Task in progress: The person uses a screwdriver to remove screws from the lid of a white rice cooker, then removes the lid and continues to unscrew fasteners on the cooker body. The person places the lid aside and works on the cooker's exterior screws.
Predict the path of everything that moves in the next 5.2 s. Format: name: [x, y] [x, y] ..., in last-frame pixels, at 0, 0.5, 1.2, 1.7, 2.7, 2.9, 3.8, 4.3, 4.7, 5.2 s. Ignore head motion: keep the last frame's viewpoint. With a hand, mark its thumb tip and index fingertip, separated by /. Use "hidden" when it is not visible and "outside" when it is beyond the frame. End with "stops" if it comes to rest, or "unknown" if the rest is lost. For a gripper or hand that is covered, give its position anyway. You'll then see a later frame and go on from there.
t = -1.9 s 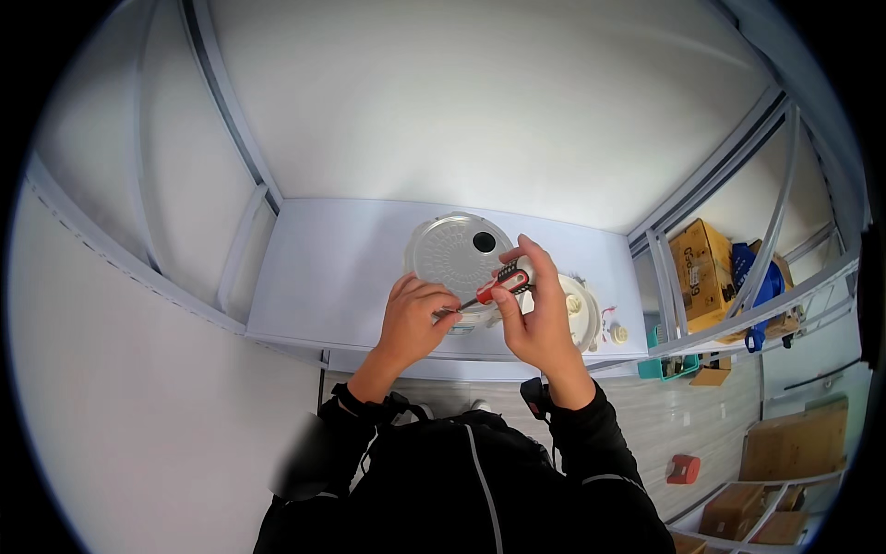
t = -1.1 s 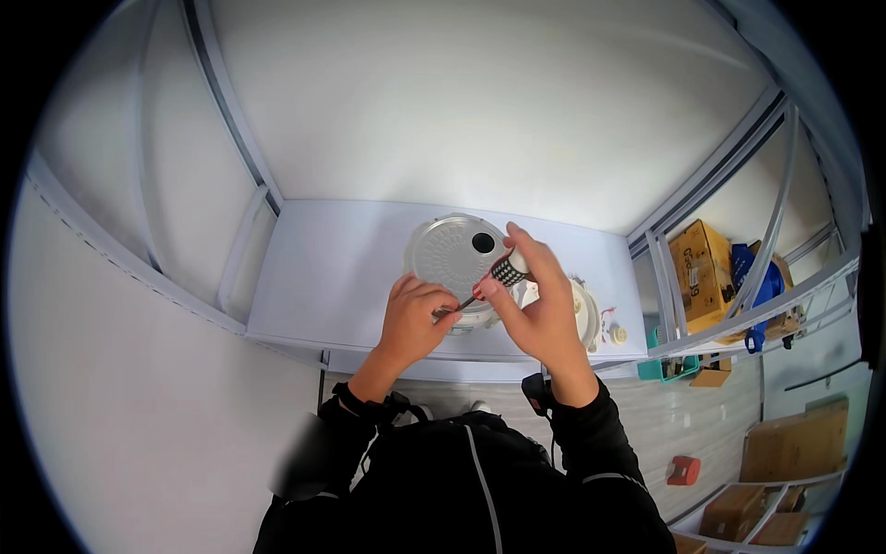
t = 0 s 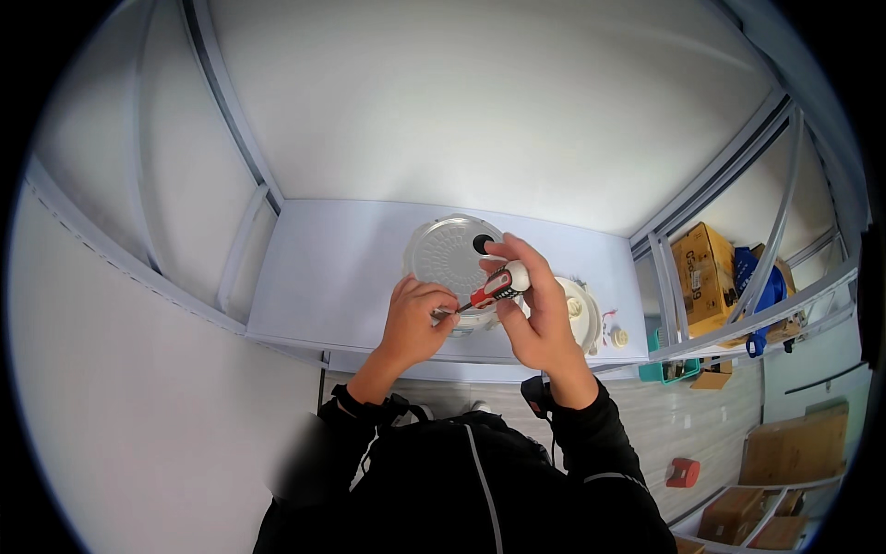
flag-patterned screwdriver: [489, 292] [487, 287] [484, 285] [482, 288] [477, 283] [489, 282] [541, 280] [547, 287] [511, 290] [503, 291]
left hand: [452, 317]/[451, 309] [454, 317]/[453, 309] [453, 316]/[452, 309] [455, 316]/[452, 309] [455, 316]/[452, 309] [456, 314]/[452, 309] [474, 318]/[473, 302] [446, 317]/[450, 312] [439, 319]/[441, 306] [462, 322]/[460, 309]
right hand: [483, 298]/[504, 236] [491, 289]/[503, 232] [487, 289]/[499, 240] [486, 298]/[496, 250] [473, 301]/[491, 243] [481, 293]/[500, 240] [541, 288]/[575, 247] [544, 292]/[579, 253] [503, 298]/[532, 254] [497, 297]/[522, 253]

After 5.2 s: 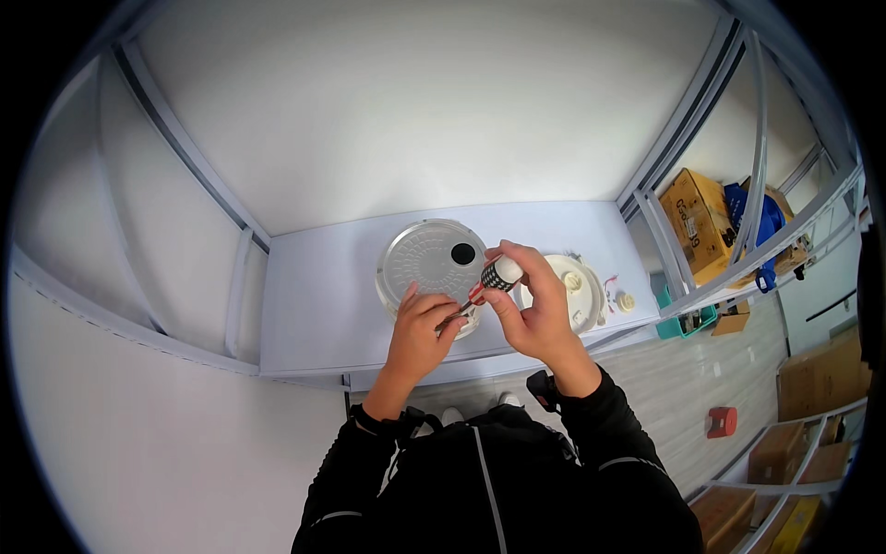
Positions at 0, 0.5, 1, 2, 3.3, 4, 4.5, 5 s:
flag-patterned screwdriver: [487, 284] [478, 286] [472, 282] [473, 289] [471, 285] [474, 277] [467, 286] [473, 285]
right hand: [484, 291]/[498, 242] [471, 301]/[475, 252] [477, 291]/[462, 246] [467, 292]/[458, 256] [470, 293]/[460, 256] [467, 283]/[465, 243] [454, 305]/[454, 262] [466, 295]/[465, 254]

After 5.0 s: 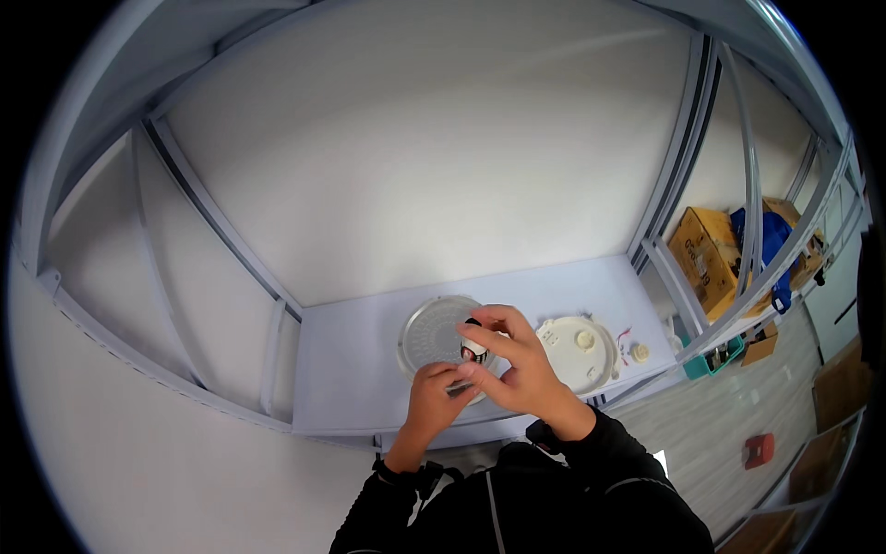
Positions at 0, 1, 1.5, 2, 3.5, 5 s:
flag-patterned screwdriver: [473, 352] [466, 354] [471, 339] [477, 338] [506, 335] [476, 343]
right hand: [469, 361]/[465, 326] [461, 362]/[456, 321] [469, 349]/[461, 307] [476, 344]/[468, 302] [506, 339]/[511, 293] [471, 348]/[466, 311]

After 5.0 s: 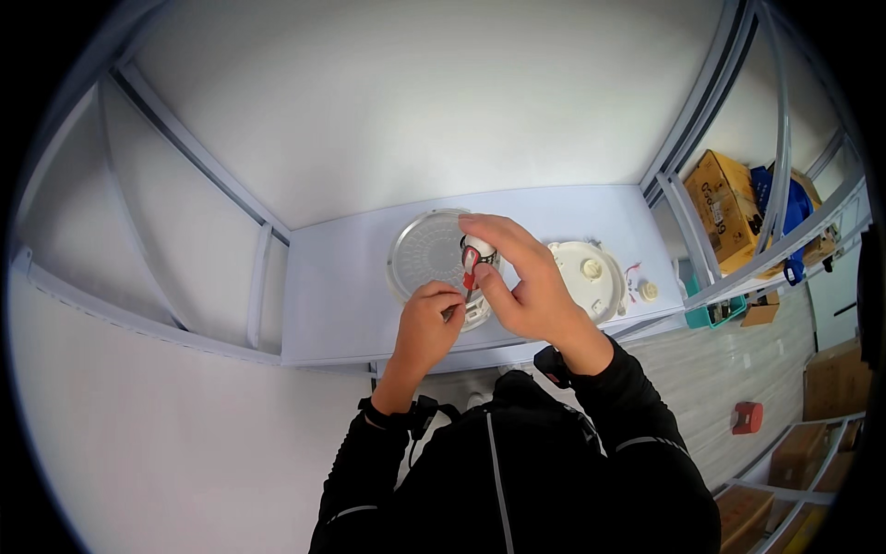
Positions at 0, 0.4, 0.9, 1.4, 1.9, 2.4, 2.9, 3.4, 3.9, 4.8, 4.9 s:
right hand: [467, 270]/[462, 226] [468, 273]/[456, 230] [470, 275]/[457, 239] [474, 272]/[457, 228] [474, 268]/[458, 213] [478, 266]/[465, 213] [478, 279]/[460, 230] [462, 293]/[451, 244] [476, 276]/[460, 233] [483, 273]/[471, 234] [483, 274]/[472, 231]

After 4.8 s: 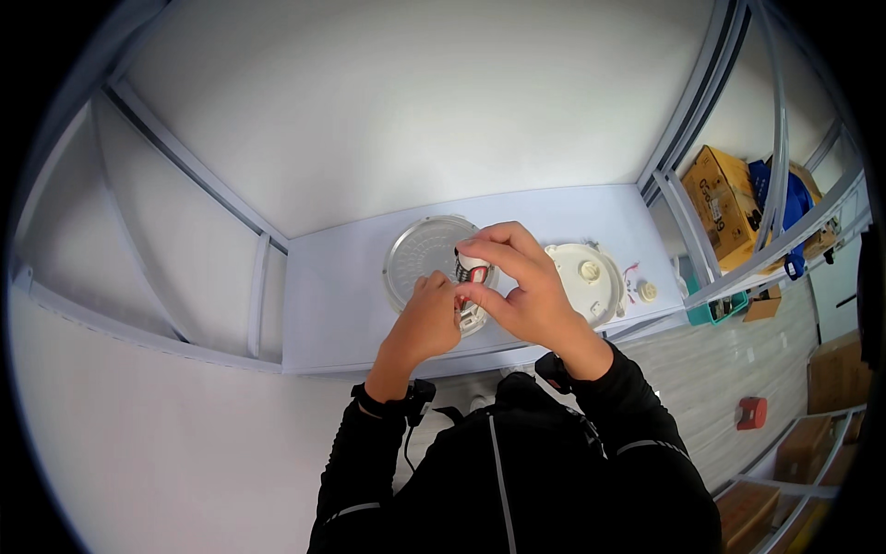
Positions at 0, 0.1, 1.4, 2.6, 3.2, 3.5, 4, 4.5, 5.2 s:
flag-patterned screwdriver: [471, 276] [467, 273] [471, 268] [454, 283] [462, 274] [470, 277] [470, 273] [453, 269] [466, 268]
right hand: [474, 283]/[460, 245] [474, 284]/[460, 242] [473, 278]/[458, 231] [458, 287]/[442, 243] [462, 289]/[444, 241] [468, 282]/[446, 231] [457, 285]/[446, 224] [459, 285]/[432, 230] [477, 279]/[452, 229]

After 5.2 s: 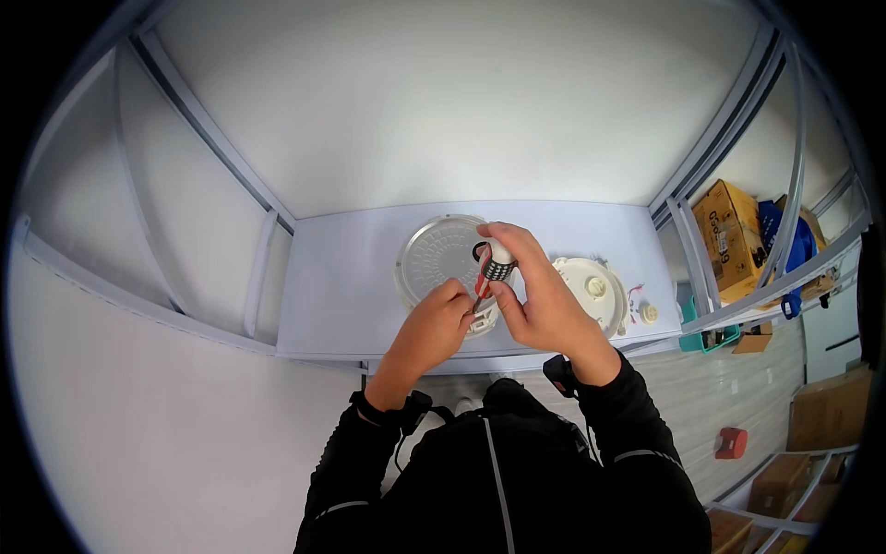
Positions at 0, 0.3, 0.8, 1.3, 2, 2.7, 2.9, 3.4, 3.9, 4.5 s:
flag-patterned screwdriver: [490, 271] [490, 273] [495, 271] [527, 253] [561, 260] [497, 289] [490, 294] [481, 297] [467, 295] [467, 295]
white rice cooker with round metal inner lid: [451, 263] [451, 263] [451, 263] [452, 265] [457, 269] [444, 274] stops
left hand: [472, 318]/[469, 312] [470, 317]/[469, 310] [474, 315]/[469, 306] [472, 308]/[470, 301] [485, 311]/[490, 300] [462, 331]/[462, 315] stops
right hand: [498, 284]/[483, 230] [496, 286]/[481, 233] [498, 283]/[489, 231] [529, 264]/[547, 208] [559, 269]/[589, 219] [500, 298]/[509, 249] [492, 302]/[496, 254] [478, 311]/[480, 265] [470, 298]/[461, 257] [464, 294]/[464, 251]

